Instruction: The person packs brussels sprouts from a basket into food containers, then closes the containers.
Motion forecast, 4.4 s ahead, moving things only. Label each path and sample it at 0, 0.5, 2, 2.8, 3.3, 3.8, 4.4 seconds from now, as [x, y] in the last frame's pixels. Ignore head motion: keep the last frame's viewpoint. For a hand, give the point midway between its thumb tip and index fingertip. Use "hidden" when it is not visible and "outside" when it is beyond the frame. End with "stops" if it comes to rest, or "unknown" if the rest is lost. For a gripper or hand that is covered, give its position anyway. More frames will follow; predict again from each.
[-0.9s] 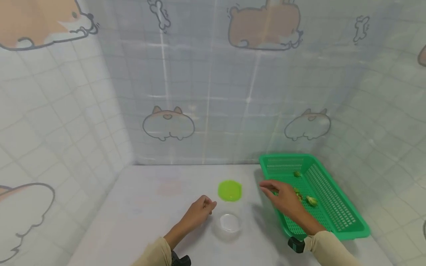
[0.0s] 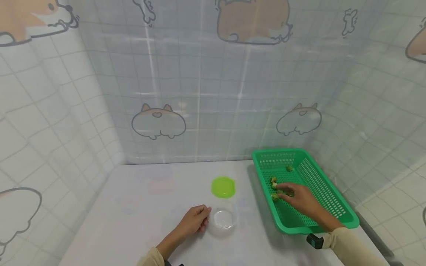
round brussels sprout: [275, 197] [275, 197] [274, 195] [275, 195] [277, 194] [278, 192] [265, 195]
right hand: [273, 194] [271, 196] [266, 198] [270, 197] [273, 195] [275, 192] [261, 195]

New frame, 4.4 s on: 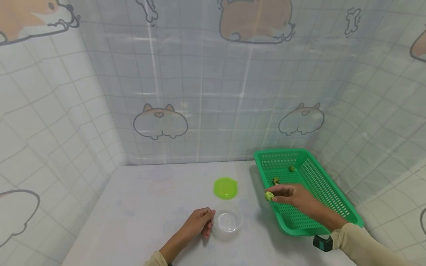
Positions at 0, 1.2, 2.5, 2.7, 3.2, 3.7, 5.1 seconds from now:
round brussels sprout: [270, 196] [236, 209] [220, 218] stops
right hand: [266, 196] [230, 211] [215, 221] [215, 222] [215, 221] [214, 219] [226, 209]

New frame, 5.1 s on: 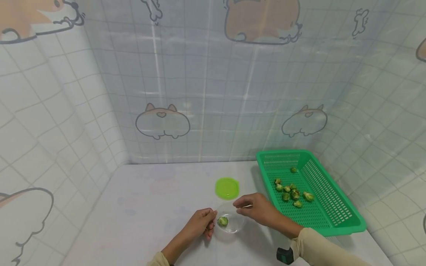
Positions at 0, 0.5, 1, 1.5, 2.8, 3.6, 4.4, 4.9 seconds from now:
right hand: [229, 211] [244, 205] [259, 199] [272, 197] [293, 202] [295, 205] stops

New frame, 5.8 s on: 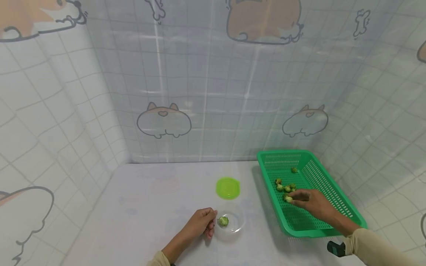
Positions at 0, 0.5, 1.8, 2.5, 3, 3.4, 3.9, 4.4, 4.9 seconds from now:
small brussels sprout: [288, 199] [281, 199] [256, 201] [238, 207] [233, 212] [230, 214] stops
right hand: [285, 202] [278, 200] [252, 203] [232, 210] [228, 215] [225, 218] stops

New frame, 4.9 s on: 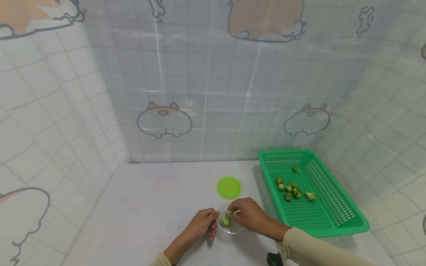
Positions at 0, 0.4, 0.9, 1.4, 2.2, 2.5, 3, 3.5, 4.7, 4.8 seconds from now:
large brussels sprout: [311, 196] [311, 196] [311, 196] [311, 196] [311, 196] [311, 196] [310, 195] [309, 194] [298, 187] [297, 187]
right hand: [224, 217] [225, 215] [237, 206] [265, 193] [301, 183] [301, 186] [304, 193] [304, 194] [294, 186] [293, 185]

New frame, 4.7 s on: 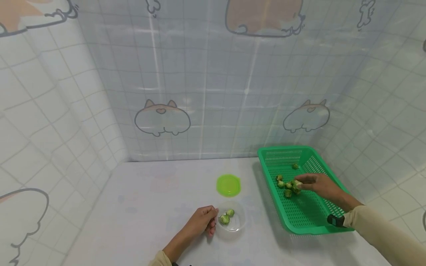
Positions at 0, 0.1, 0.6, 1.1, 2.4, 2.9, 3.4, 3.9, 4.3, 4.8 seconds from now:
large brussels sprout: [298, 185] [297, 185] [288, 182] [276, 184] [242, 205] [232, 219] [228, 223] stops
right hand: [294, 183] [293, 183] [284, 181] [271, 183] [234, 206] [224, 222] [221, 229] stops

